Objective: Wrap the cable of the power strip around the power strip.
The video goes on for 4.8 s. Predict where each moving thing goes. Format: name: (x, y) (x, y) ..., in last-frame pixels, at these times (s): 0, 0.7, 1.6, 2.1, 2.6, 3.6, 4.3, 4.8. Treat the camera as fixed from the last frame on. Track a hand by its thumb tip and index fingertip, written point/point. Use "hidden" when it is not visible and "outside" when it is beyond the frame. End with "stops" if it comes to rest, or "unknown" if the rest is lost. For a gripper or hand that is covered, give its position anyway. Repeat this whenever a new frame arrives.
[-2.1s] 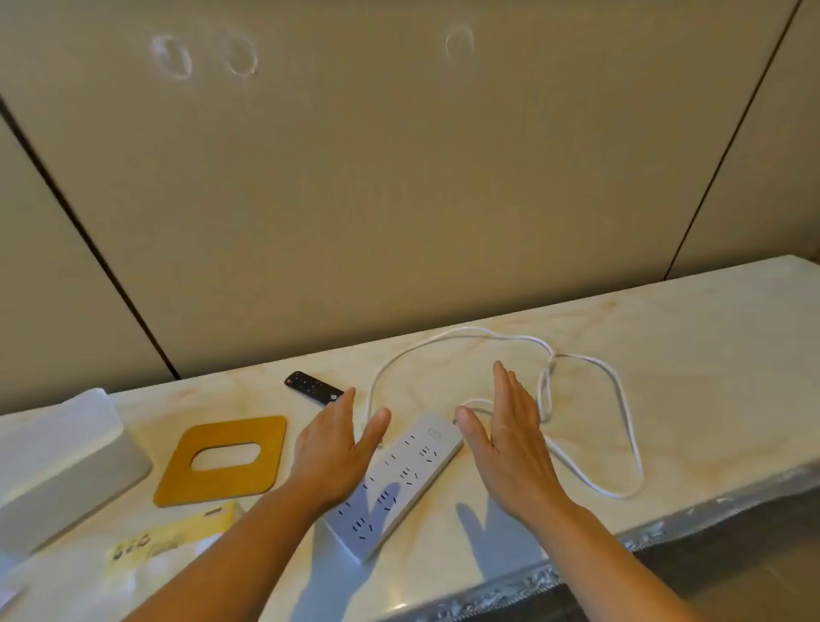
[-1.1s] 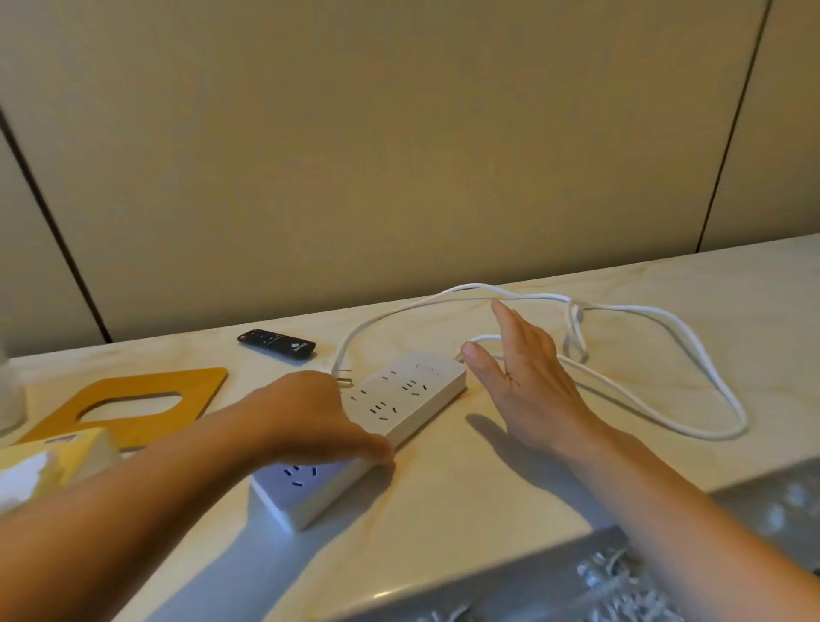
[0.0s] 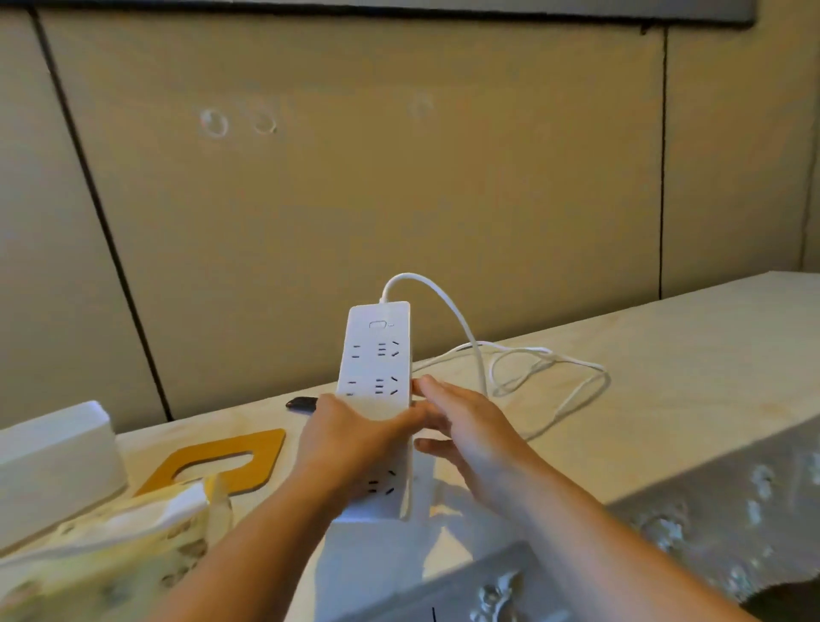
white power strip with cable: (374, 410) (399, 415) (328, 294) (283, 218) (280, 294) (352, 422) (252, 458) (203, 426)
left hand: (432, 409)/(399, 401) (345, 355)/(433, 370) unknown
right hand: (421, 380)/(393, 393) (416, 398)/(394, 405) (514, 380)/(520, 327) (544, 359)/(518, 352) (494, 321)/(479, 322) (463, 425)/(449, 409) (443, 302)/(445, 313) (456, 250)/(450, 263)

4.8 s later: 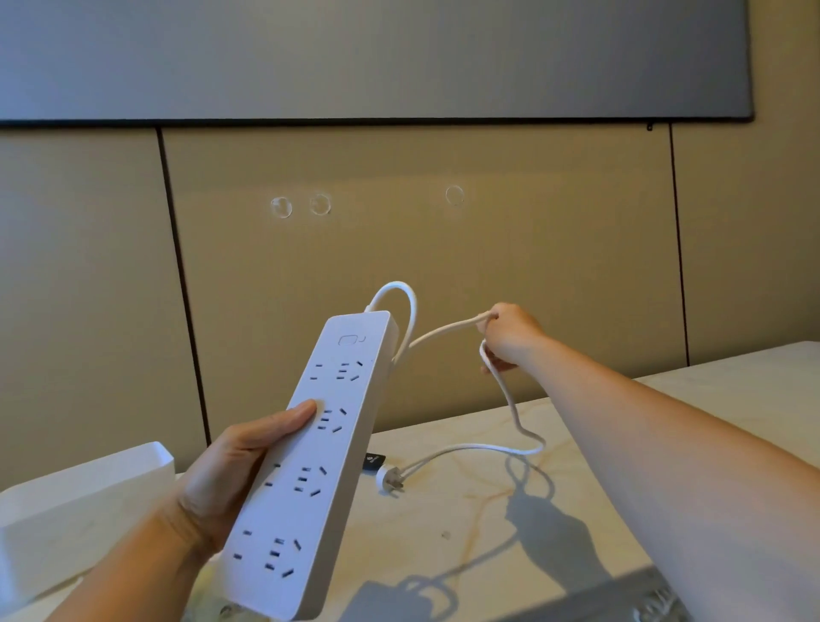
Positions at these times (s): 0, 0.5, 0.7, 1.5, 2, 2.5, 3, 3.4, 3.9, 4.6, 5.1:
white power strip with cable: (311, 462) (273, 462) (282, 458) (239, 417) (244, 358) (315, 281) (369, 259) (375, 313) (420, 403) (414, 422) (379, 384)
left hand: (331, 415)/(350, 461) (261, 408)/(298, 425) (274, 423)/(316, 426) (225, 406)/(270, 385) (232, 337)/(265, 320) (305, 253)/(331, 257) (362, 229)/(387, 233) (366, 279)/(396, 290) (412, 361)/(440, 376) (402, 380)/(432, 395) (370, 350)/(395, 363)
right hand: (485, 321)/(479, 331) (498, 300)/(501, 302) (508, 298)/(515, 280) (551, 307)/(549, 333) (630, 369)/(600, 355) (591, 416)/(577, 420) (519, 372)/(523, 382) (493, 361)/(479, 365) (457, 363)/(454, 370) (443, 364)/(444, 375) outside/(477, 598)

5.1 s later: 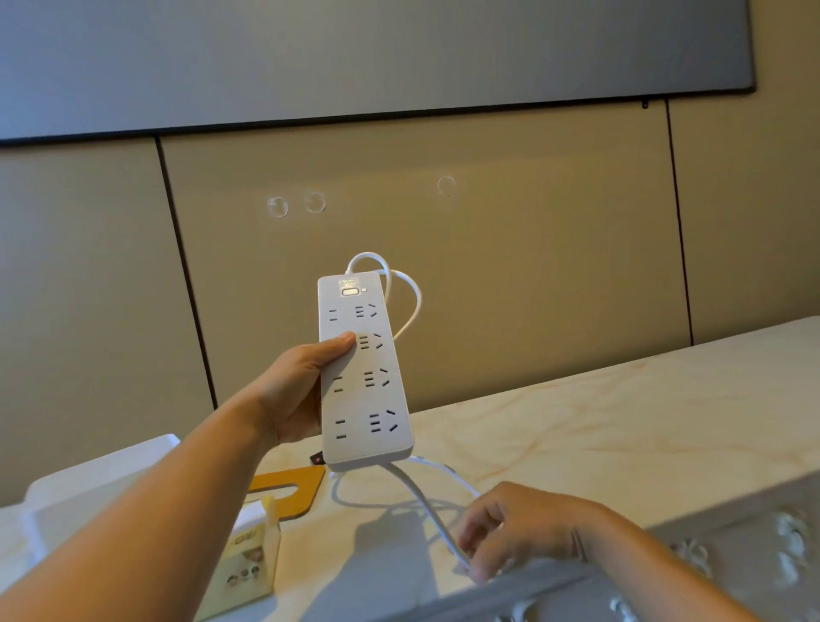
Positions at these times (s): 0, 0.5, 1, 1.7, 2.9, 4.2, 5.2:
white power strip with cable: (363, 371) (298, 375) (328, 425) (375, 455) (382, 395) (360, 395) (375, 429)
left hand: (353, 339)/(378, 350) (303, 341)/(331, 358) (338, 401)/(371, 408) (383, 431)/(414, 440) (381, 369)/(404, 378) (359, 373)/(388, 376) (387, 402)/(418, 405)
right hand: (480, 589)/(457, 563) (508, 455)/(502, 448) (452, 371)/(458, 374) (426, 335)/(429, 335) (449, 401)/(433, 398) (445, 288)/(445, 299) (427, 312)/(427, 316)

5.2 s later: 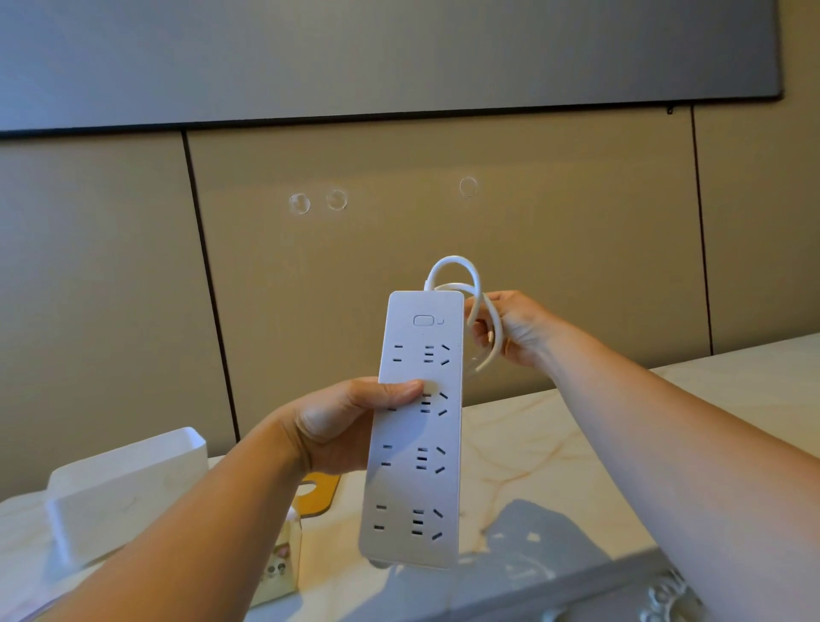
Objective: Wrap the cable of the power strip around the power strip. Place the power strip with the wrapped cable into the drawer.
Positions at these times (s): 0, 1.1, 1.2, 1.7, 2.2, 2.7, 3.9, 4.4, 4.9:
white power strip with cable: (416, 426) (329, 331) (310, 361) (314, 471) (368, 474) (368, 416) (426, 441) (431, 432) (417, 458)
left hand: (432, 398)/(457, 403) (337, 301)/(351, 311) (335, 341)/(348, 344) (359, 445)/(349, 448) (366, 488)/(385, 470) (384, 385)/(407, 396) (434, 416)/(441, 405) (420, 413)/(436, 409) (342, 400)/(352, 394)
right hand: (460, 310)/(462, 314) (432, 481)/(426, 477) (443, 452)/(441, 448) (420, 331)/(417, 349) (422, 371)/(407, 369) (415, 386)/(418, 400) (422, 424)/(413, 404) (425, 412)/(417, 409) (413, 436)/(408, 432)

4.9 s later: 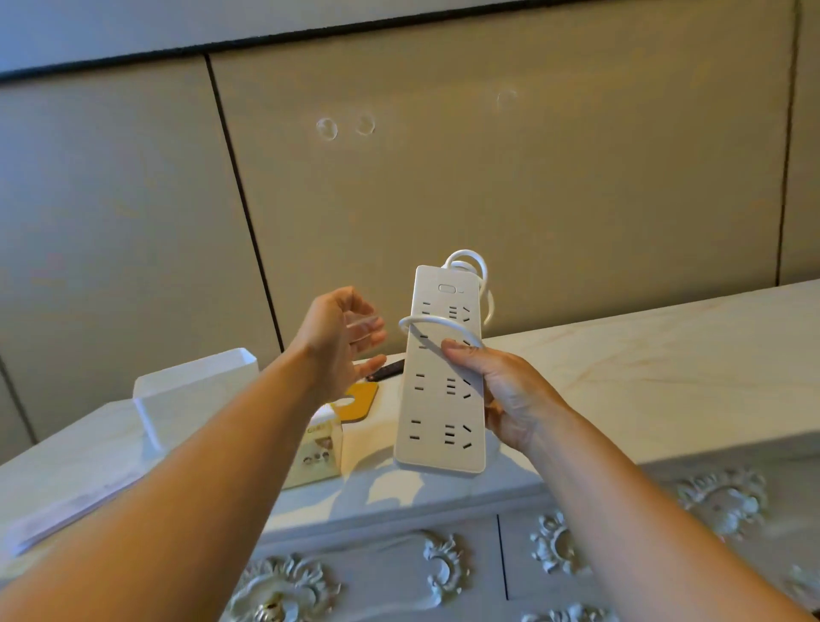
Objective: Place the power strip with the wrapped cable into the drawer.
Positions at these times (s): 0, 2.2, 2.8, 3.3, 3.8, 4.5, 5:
white power strip with cable: (442, 369) (369, 592) (402, 547) (386, 568) (381, 580) (397, 606) outside
ornate white drawer: (320, 580) outside outside outside outside outside outside
left hand: (371, 317)/(381, 313) outside outside/(253, 609) outside outside (210, 600)/outside (185, 595)/outside
right hand: (438, 349)/(433, 348) (343, 544)/(335, 539) (379, 501)/(365, 498) (364, 524)/(350, 517) (356, 533)/(342, 525) (375, 566)/(366, 556) outside/(340, 615)

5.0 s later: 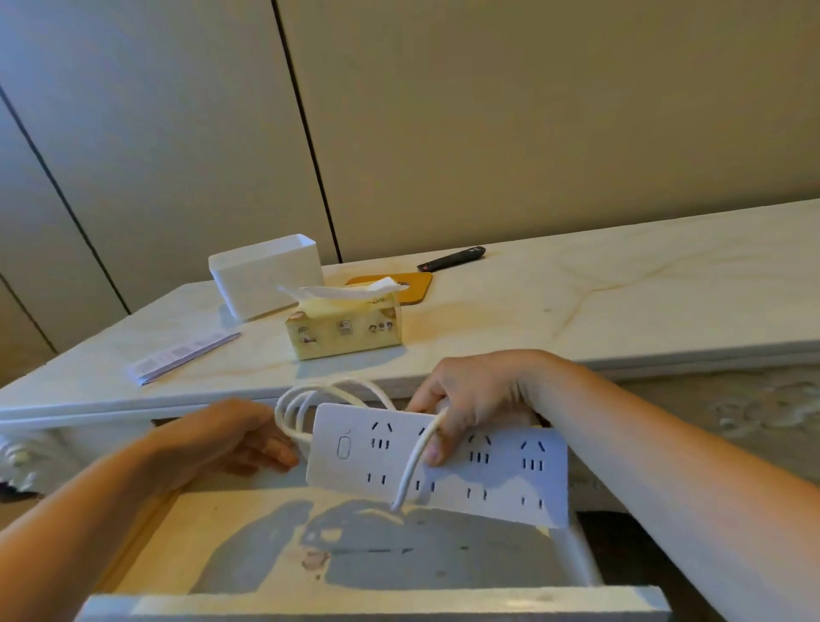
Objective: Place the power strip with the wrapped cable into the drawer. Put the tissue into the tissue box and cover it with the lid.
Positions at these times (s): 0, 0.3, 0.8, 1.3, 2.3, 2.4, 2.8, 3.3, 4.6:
white power strip with cable: (436, 464) (416, 480) (424, 479) (427, 467) (436, 474) (436, 474) (433, 477) (430, 471) hidden
left hand: (278, 420)/(296, 446) (284, 436)/(307, 428) (347, 460)/(349, 465) (353, 451)/(355, 463) (355, 466)/(356, 485) (354, 464)/(353, 479) (343, 439)/(308, 443) (293, 281)/(286, 315) (267, 238)/(324, 315)
right hand: (424, 458)/(409, 443) (398, 483)/(388, 464) (414, 481)/(400, 462) (421, 466)/(409, 443) (443, 457)/(460, 446) (456, 454)/(464, 455) (456, 450)/(463, 454) (399, 323)/(399, 339) (415, 253)/(388, 285)

